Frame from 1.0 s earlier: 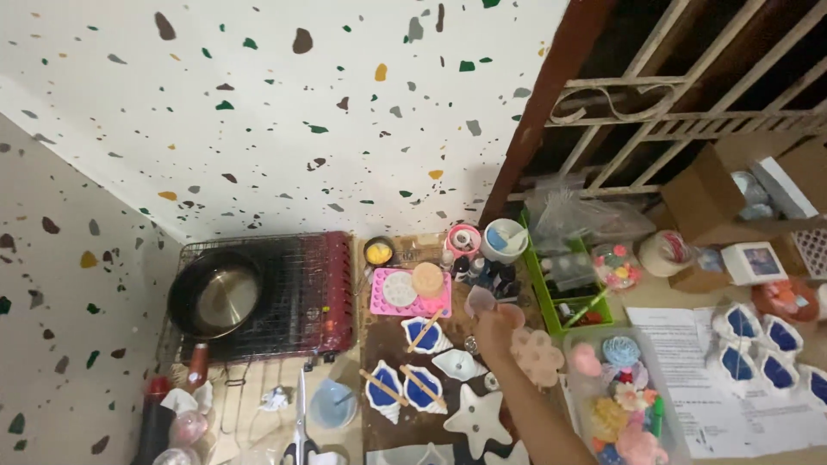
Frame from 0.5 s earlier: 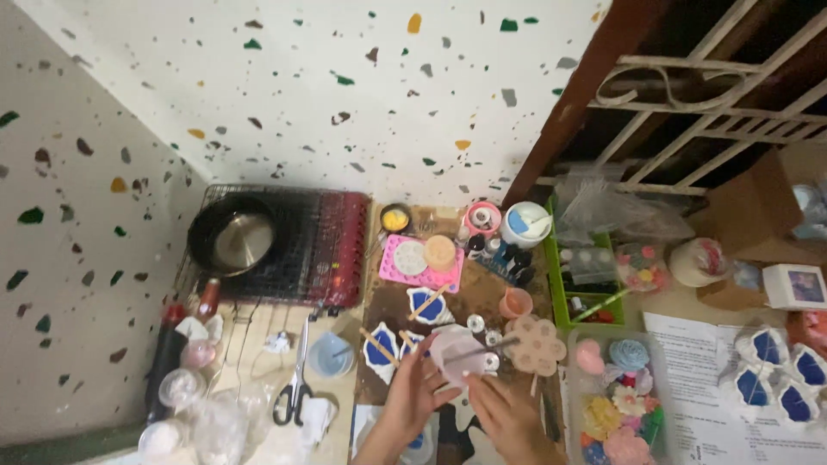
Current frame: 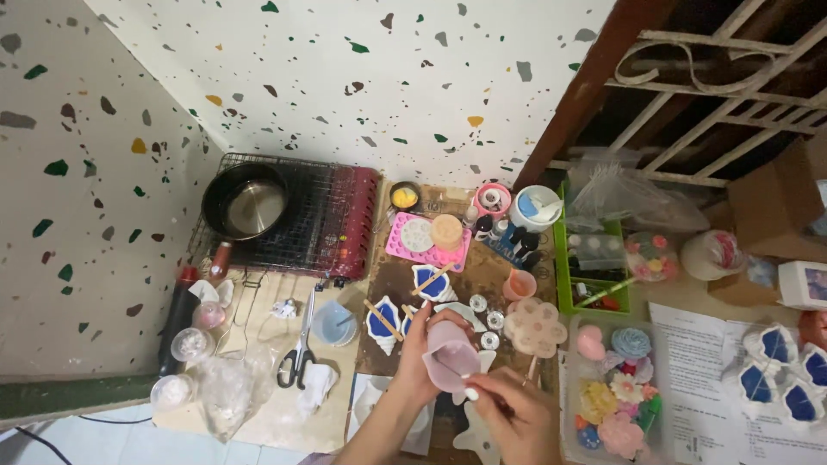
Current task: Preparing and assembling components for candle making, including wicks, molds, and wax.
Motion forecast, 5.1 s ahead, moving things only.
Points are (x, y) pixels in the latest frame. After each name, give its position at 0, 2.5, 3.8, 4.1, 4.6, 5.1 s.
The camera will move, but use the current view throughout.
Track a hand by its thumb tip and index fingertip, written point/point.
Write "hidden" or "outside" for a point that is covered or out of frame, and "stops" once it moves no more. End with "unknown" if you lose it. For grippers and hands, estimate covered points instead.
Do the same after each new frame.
pale pink silicone measuring cup: (451, 358) hidden outside outside outside outside
left hand: (425, 305)/(456, 327) outside outside outside outside outside
right hand: (475, 396)/(481, 372) outside outside outside outside outside

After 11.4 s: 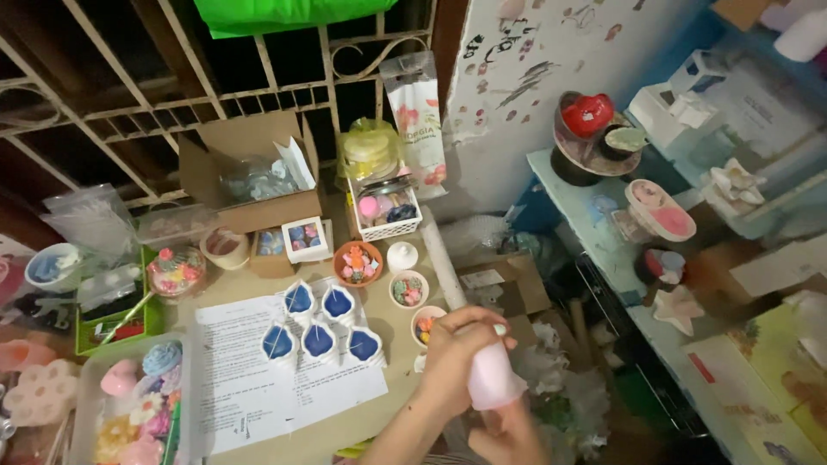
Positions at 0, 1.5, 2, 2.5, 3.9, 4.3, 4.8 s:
pale pink silicone measuring cup: (492, 375) (430, 378) (445, 334) (461, 331) (514, 374) (518, 371) (526, 363)
white paper tissue: hidden (510, 349) (643, 356) (509, 318) hidden hidden (516, 408)
left hand: (497, 333)/(500, 323) (462, 343)/(467, 336) (430, 283)/(459, 297) (446, 297)/(475, 302) (500, 322)/(508, 321) (502, 324)/(517, 328) (505, 310)/(529, 327)
right hand: (477, 435)/(476, 363) (545, 369)/(533, 359) (643, 368)/(670, 360) (482, 386)/(487, 351) (508, 411)/(508, 382) (523, 414)/(519, 393) (488, 416)/(501, 373)

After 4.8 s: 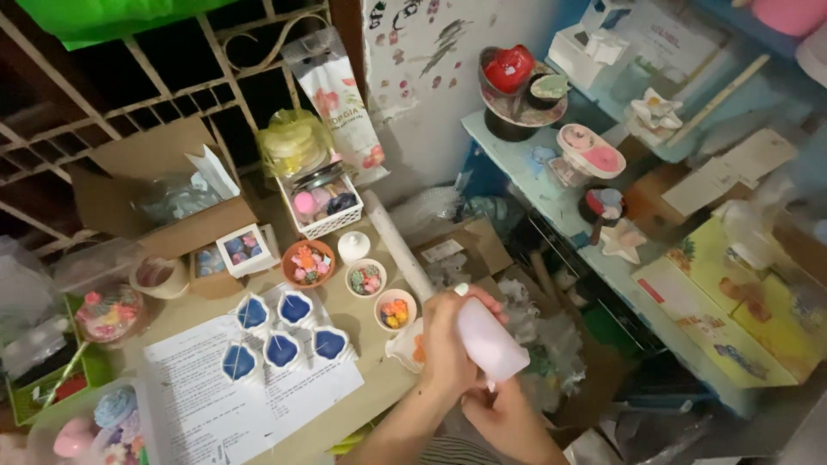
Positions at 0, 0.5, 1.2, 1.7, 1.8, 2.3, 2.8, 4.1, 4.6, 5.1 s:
pale pink silicone measuring cup: (490, 341) (483, 343) (474, 339) (458, 319) (447, 308) (439, 311) (459, 298) outside outside outside
white paper tissue: (491, 382) (488, 382) (483, 381) (487, 357) (482, 347) (594, 327) (606, 317) hidden hidden outside
left hand: (462, 294)/(487, 305) (460, 298)/(468, 295) (466, 315)/(472, 289) (442, 289)/(450, 278) (426, 277)/(437, 271) (413, 269)/(455, 279) (431, 279)/(464, 287) outside outside unknown
right hand: (466, 396)/(472, 352) (472, 380)/(477, 363) (480, 409)/(465, 376) (495, 355)/(483, 362) (500, 355)/(484, 359) (613, 344)/(609, 330) (629, 333)/(615, 322) unknown

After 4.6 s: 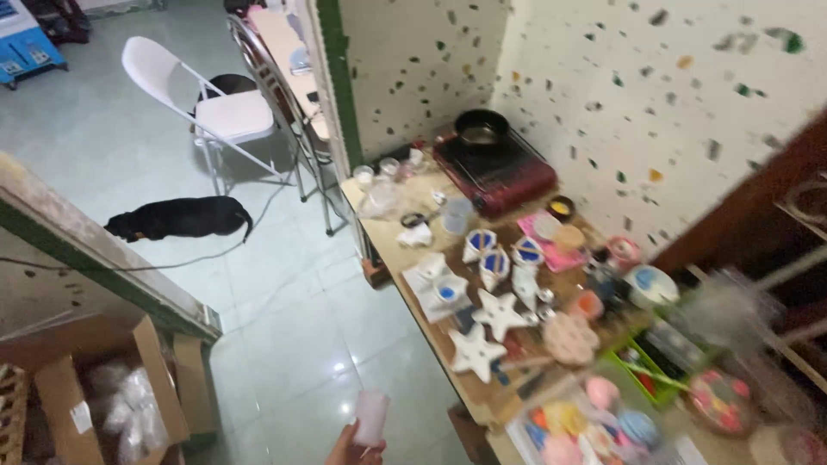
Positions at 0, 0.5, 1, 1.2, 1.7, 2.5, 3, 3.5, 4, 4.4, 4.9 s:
pale pink silicone measuring cup: (371, 418) (321, 327) (280, 254) (303, 214) (316, 98) (348, 134) (353, 168) (379, 207) stops
white paper tissue: hidden (422, 257) (404, 273) (387, 279) (381, 232) (352, 220) stops
translucent blue measuring cup: (456, 214) (456, 214) (456, 214) (456, 214) (456, 214) (456, 214) (456, 214) (456, 214) (456, 214) (412, 204) (416, 192)
thin metal stirring stick: hidden hidden (422, 200) (422, 200) (422, 200) (422, 200) (422, 200) (412, 195) (408, 189) (412, 190) (420, 190)

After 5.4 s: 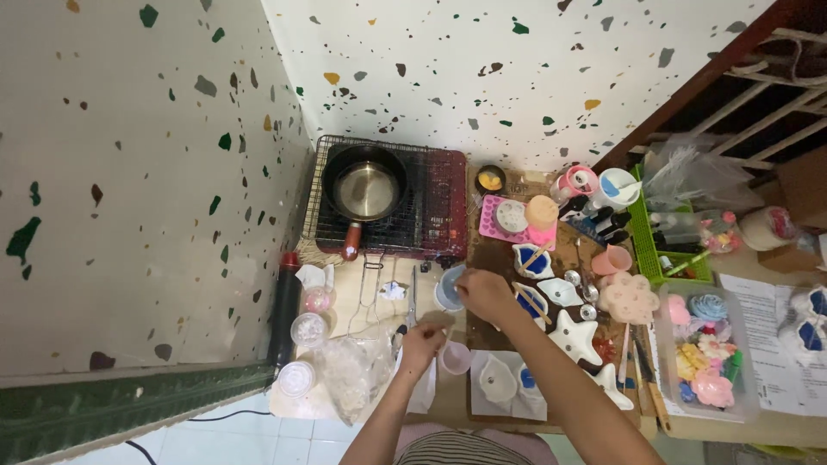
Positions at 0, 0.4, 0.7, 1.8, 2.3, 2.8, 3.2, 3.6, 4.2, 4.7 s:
black saucepan with wooden handle: (364, 183) (364, 183) (364, 183) (364, 183) (374, 176) (395, 179) (474, 227) (521, 327) (521, 350) (522, 347)
thin metal stirring stick: (456, 287) (457, 280) (454, 281) hidden (471, 272) stops
left hand: (441, 332)/(444, 326) (437, 333)/(441, 329) (431, 340)/(434, 337) (387, 384)/(395, 377) unknown
right hand: (460, 289)/(456, 282) (458, 284)/(458, 280) (457, 280)/(456, 276) (457, 256)/(460, 240) (357, 228)/(358, 239) (396, 243)/(398, 248) (488, 310)/(491, 319) (524, 411)/(525, 415) (520, 429)/(525, 432) (521, 424)/(530, 427)

